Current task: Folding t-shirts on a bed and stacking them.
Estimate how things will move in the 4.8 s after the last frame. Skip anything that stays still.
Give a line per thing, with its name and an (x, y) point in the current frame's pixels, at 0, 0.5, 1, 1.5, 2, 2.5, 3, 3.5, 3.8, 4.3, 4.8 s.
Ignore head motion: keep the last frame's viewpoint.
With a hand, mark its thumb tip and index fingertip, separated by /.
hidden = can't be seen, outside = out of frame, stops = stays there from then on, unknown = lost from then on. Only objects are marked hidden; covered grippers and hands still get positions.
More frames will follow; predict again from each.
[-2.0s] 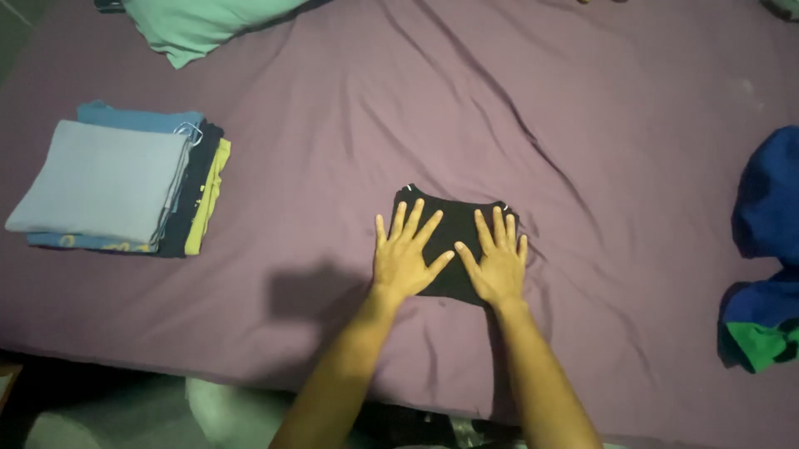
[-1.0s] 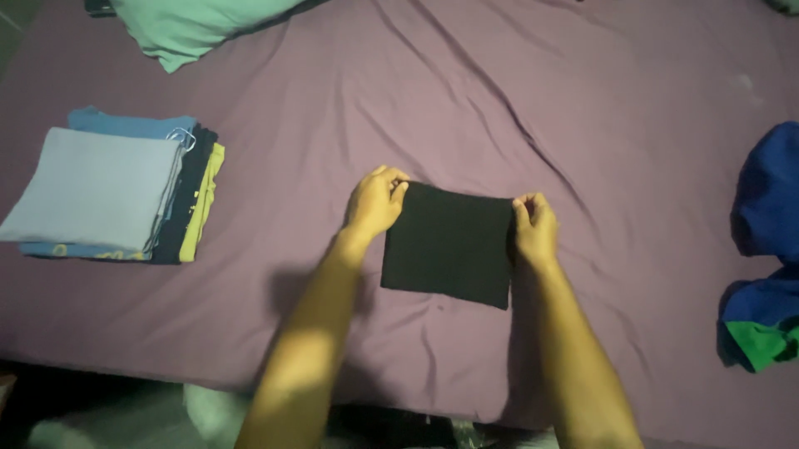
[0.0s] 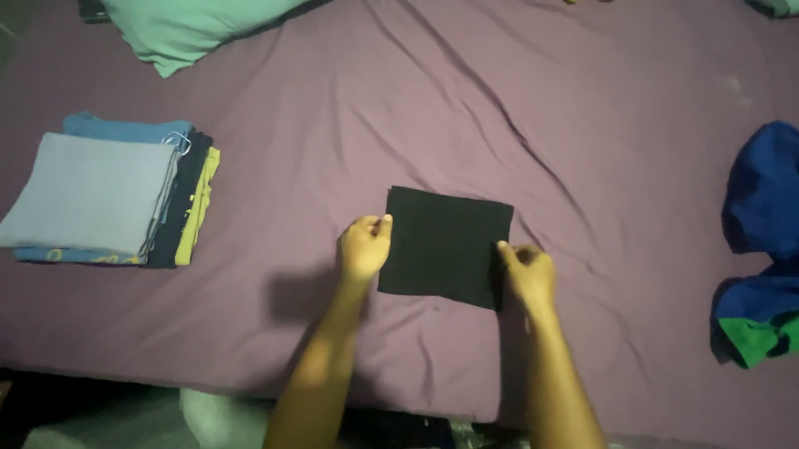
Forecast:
folded black t-shirt: (446, 247) (448, 247) (444, 249) (445, 245) (427, 230) (218, 167) (129, 161) (154, 183) stops
left hand: (384, 215)/(376, 217) (386, 219)/(380, 235) (394, 210)/(384, 234) (400, 218)/(387, 214) (363, 201)/(369, 188) (107, 126)/(110, 112) (18, 124)/(27, 116) (16, 96)/(13, 66) (99, 147)/(100, 123) (103, 146)/(99, 120) (102, 136)/(89, 107)
right hand: (508, 242)/(513, 254) (511, 245)/(504, 250) (507, 235)/(506, 252) (490, 238)/(485, 242) (470, 228)/(465, 212) (274, 163)/(275, 142) (174, 146)/(166, 128) (114, 129)/(112, 94) (104, 167)/(124, 129) (159, 168)/(181, 130) (254, 208)/(257, 177)

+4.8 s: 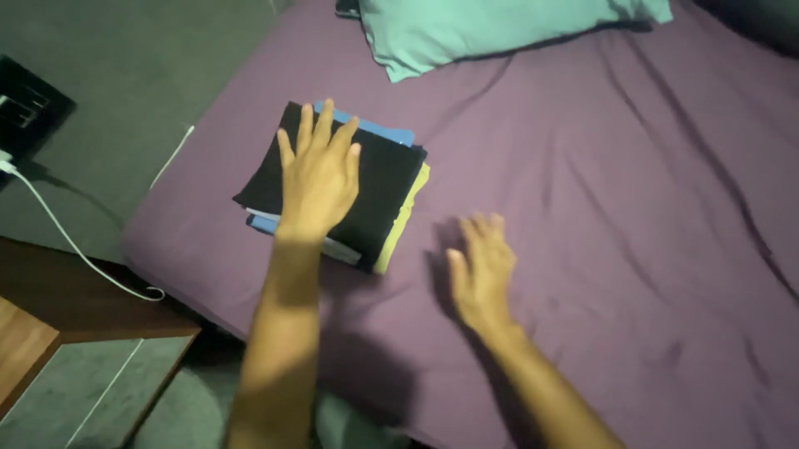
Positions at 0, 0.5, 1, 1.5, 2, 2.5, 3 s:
left hand: (354, 152)/(351, 122) (343, 165)/(336, 134) (352, 172)/(330, 135) (341, 165)/(332, 136) (325, 161)/(313, 132) (672, 358)/(685, 320) (657, 370)/(675, 332)
right hand: (455, 252)/(468, 222) (344, 197)/(358, 159) (368, 175)/(387, 141) (393, 189)/(415, 154) (578, 329)/(605, 297) (746, 415)/outside outside

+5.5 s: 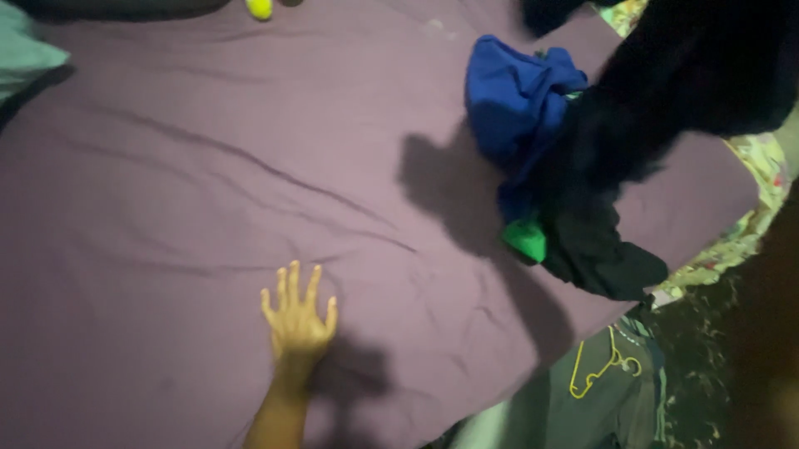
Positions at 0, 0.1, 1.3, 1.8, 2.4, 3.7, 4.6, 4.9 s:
navy feather-print t-shirt: hidden hidden (107, 226) (287, 324) (220, 327) (250, 330) (277, 322) (273, 323)
left hand: (331, 299)/(314, 266) (332, 298)/(315, 265) (108, 422)/(105, 375) outside/(154, 441) outside (257, 347)/(246, 338) (301, 378)/(270, 332) (249, 348)/(242, 339)

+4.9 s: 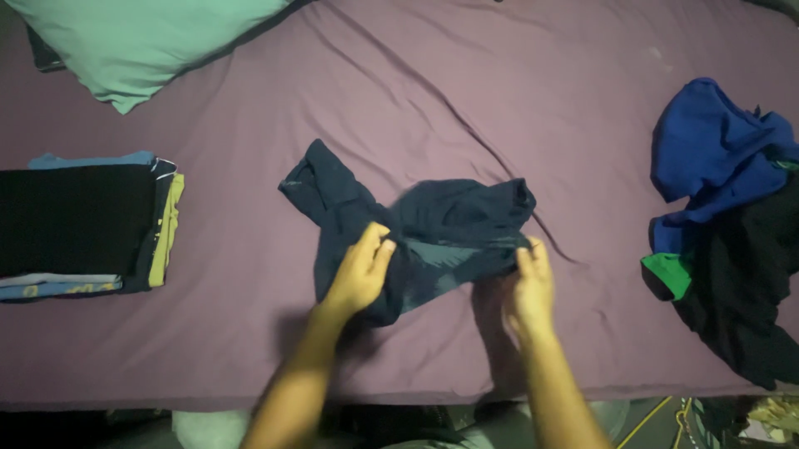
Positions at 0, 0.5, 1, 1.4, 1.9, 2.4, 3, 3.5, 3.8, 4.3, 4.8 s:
navy feather-print t-shirt: (409, 246) (422, 265) (414, 266) (443, 232) (442, 239) (435, 217) (426, 225) (427, 252) (429, 251) (424, 237) (423, 250)
left hand: (395, 247)/(391, 240) (344, 211)/(343, 201) (365, 244)/(363, 230) (316, 215)/(323, 207) (411, 237)/(414, 226) (307, 204)/(312, 193) (405, 235)/(400, 222) (320, 242)/(321, 230) (396, 259)/(397, 236) (324, 197)/(331, 199) (354, 270)/(353, 242)
right hand: (518, 247)/(512, 239) (503, 230)/(521, 200) (459, 268)/(466, 260) (566, 223)/(565, 215) (462, 244)/(458, 226) (556, 245)/(556, 238) (480, 249)/(491, 232) (537, 243)/(540, 240) (467, 259)/(471, 248) (538, 249)/(545, 240) (502, 272)/(498, 255)

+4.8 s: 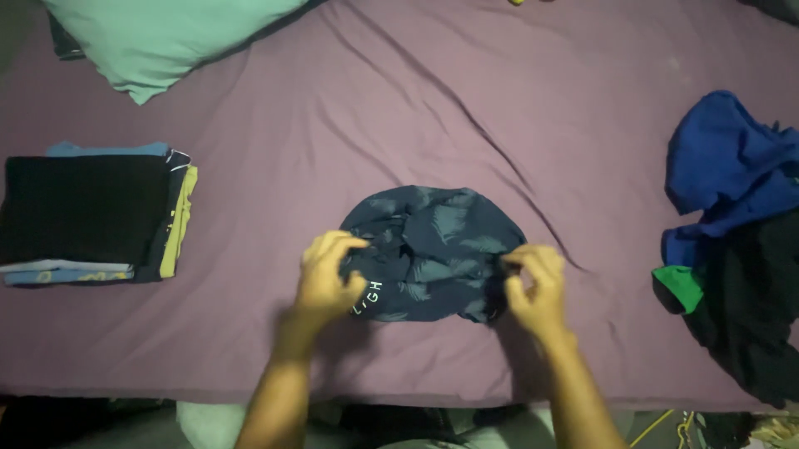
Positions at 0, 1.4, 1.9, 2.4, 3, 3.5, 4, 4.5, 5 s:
left hand: (363, 270)/(364, 242) (409, 272)/(408, 212) (404, 234)/(399, 235) (422, 275)/(422, 252) (401, 293)/(403, 230) (387, 274)/(406, 251) (388, 242)/(401, 241) (407, 269)/(406, 248) (418, 263)/(411, 253)
right hand: (509, 277)/(505, 260) (447, 277)/(456, 226) (439, 274)/(448, 248) (437, 287)/(446, 274) (441, 284)/(450, 274) (465, 267)/(471, 255) (437, 286)/(442, 256) (432, 275)/(436, 263) (452, 267)/(456, 243)

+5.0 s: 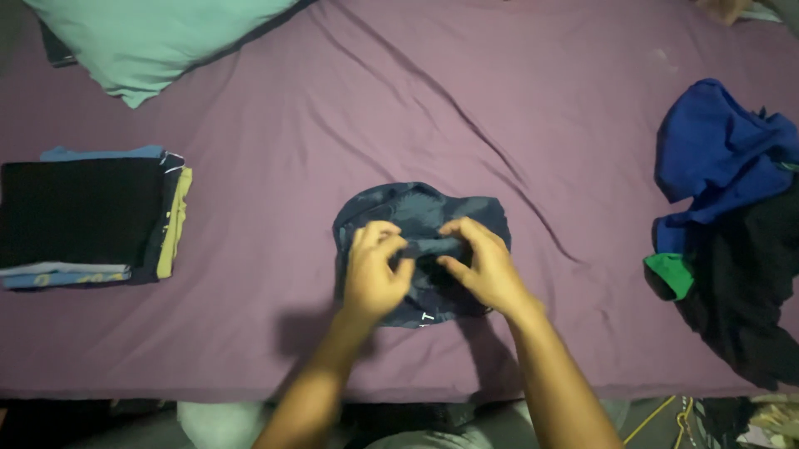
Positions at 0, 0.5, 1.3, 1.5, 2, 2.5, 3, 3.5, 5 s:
navy feather-print t-shirt: (422, 252) (420, 256) (417, 256) (417, 257) (431, 250) (421, 242) (414, 246) (404, 242) (423, 196)
left hand: (410, 257)/(402, 247) (375, 268)/(366, 257) (338, 230)/(330, 181) (364, 254)/(342, 221) (359, 230)/(358, 224) (248, 227)/(247, 214) (284, 205)/(291, 203) (240, 207)/(250, 189) (299, 111)/(266, 85)
right hand: (444, 260)/(447, 236) (499, 234)/(492, 242) (477, 243)/(487, 242) (474, 270)/(496, 245) (532, 234)/(531, 230) (576, 232)/(592, 227) (518, 215)/(527, 210) (547, 232)/(533, 236) (591, 157)/(587, 163)

